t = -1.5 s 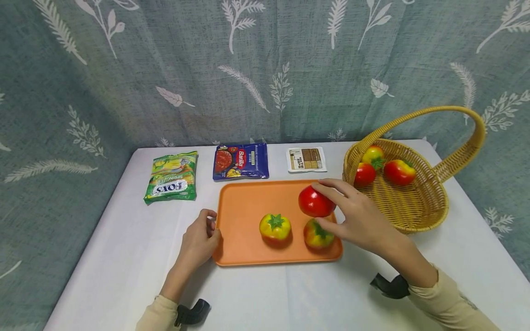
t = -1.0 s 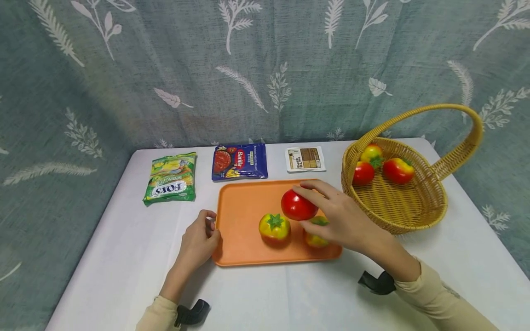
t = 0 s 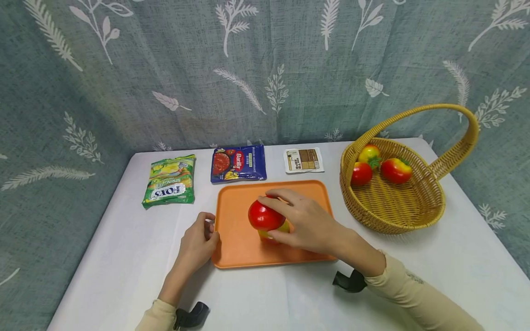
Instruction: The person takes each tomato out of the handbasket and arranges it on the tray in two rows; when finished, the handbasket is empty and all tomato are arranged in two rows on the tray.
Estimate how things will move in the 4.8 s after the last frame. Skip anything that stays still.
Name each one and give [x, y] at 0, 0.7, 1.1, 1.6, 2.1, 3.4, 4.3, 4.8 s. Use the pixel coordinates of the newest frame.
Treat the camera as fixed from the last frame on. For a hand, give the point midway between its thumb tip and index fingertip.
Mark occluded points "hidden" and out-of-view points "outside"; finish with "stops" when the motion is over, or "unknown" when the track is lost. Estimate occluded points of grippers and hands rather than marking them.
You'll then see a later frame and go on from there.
red tomato: [266, 214] [248, 222] [236, 233] [234, 240] [236, 242] [237, 236] stops
right hand: [257, 217] [238, 224] [226, 235] [223, 242] [226, 243] [229, 236] [264, 227] [293, 213]

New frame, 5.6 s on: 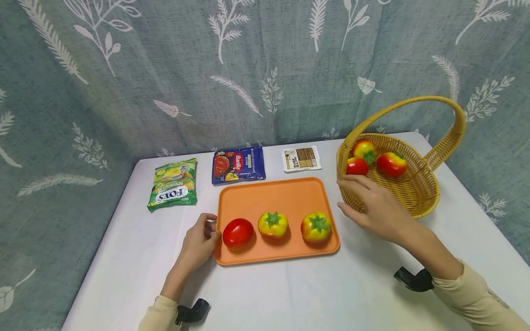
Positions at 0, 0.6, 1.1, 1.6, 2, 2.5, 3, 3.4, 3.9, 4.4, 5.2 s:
right hand: [331, 194] [351, 183] [360, 180] [373, 174] [379, 171] [382, 163] [385, 159] [383, 159] [379, 158] [378, 165] [375, 165]

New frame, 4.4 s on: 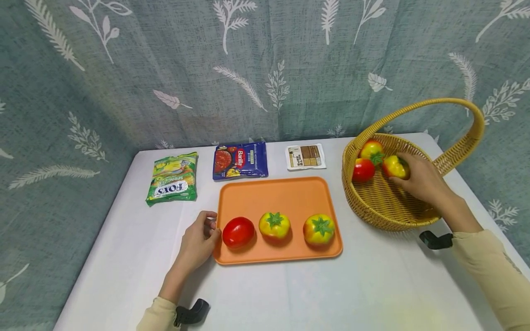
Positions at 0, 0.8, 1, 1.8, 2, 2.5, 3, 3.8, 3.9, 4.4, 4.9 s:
yellow-red tomato with green stem: [396, 167] [395, 167] [394, 165] [385, 175] [382, 179] [373, 184] [358, 186] [332, 189] [330, 189] [319, 188] [310, 189]
right hand: [386, 167] [384, 167] [383, 167] [373, 179] [370, 182] [361, 186] [346, 188] [321, 190] [318, 189] [307, 189] [300, 189]

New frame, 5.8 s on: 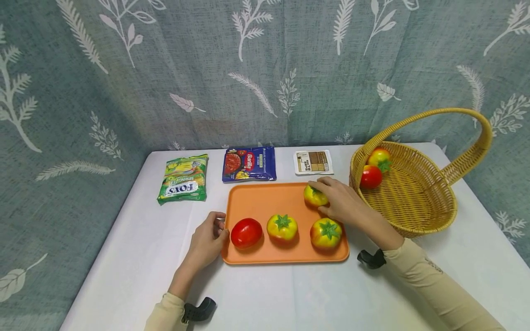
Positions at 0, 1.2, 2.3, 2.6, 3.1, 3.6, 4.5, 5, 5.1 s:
yellow-red tomato with green stem: [379, 160] [379, 160] [379, 160] [379, 160] [379, 160] [379, 160] [377, 162] [373, 174] [372, 178]
red tomato: [371, 177] [371, 177] [371, 177] [371, 177] [371, 177] [371, 177] [371, 177] [378, 161] [380, 158]
right hand: [305, 195] [310, 196] [347, 197] [357, 192] [369, 176] [368, 164] [361, 167] [358, 172] [358, 175]

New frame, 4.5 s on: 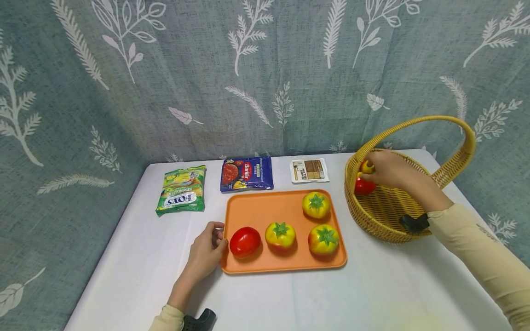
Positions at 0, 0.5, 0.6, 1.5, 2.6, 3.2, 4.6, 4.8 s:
yellow-red tomato with green stem: [369, 167] [366, 179] [366, 183] [365, 189] [369, 183] [375, 185] [364, 196] [359, 198]
red tomato: [364, 186] [368, 166] [369, 162] [369, 166] [366, 169] hidden hidden hidden
right hand: [355, 173] [352, 178] [352, 180] [355, 191] [357, 184] [364, 184] [353, 197] [348, 199]

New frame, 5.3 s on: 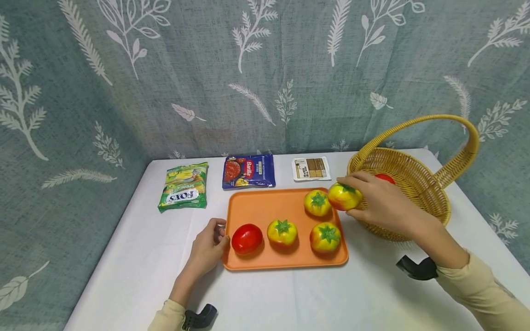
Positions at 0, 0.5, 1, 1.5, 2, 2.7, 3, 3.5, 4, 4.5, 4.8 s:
yellow-red tomato with green stem: [345, 196] [331, 194] [313, 193] [301, 186] [289, 186] [274, 195] [273, 199] stops
right hand: [333, 197] [320, 196] [303, 194] [292, 187] [278, 188] [265, 197] [266, 201] [267, 201] [273, 200] [282, 197] [289, 200]

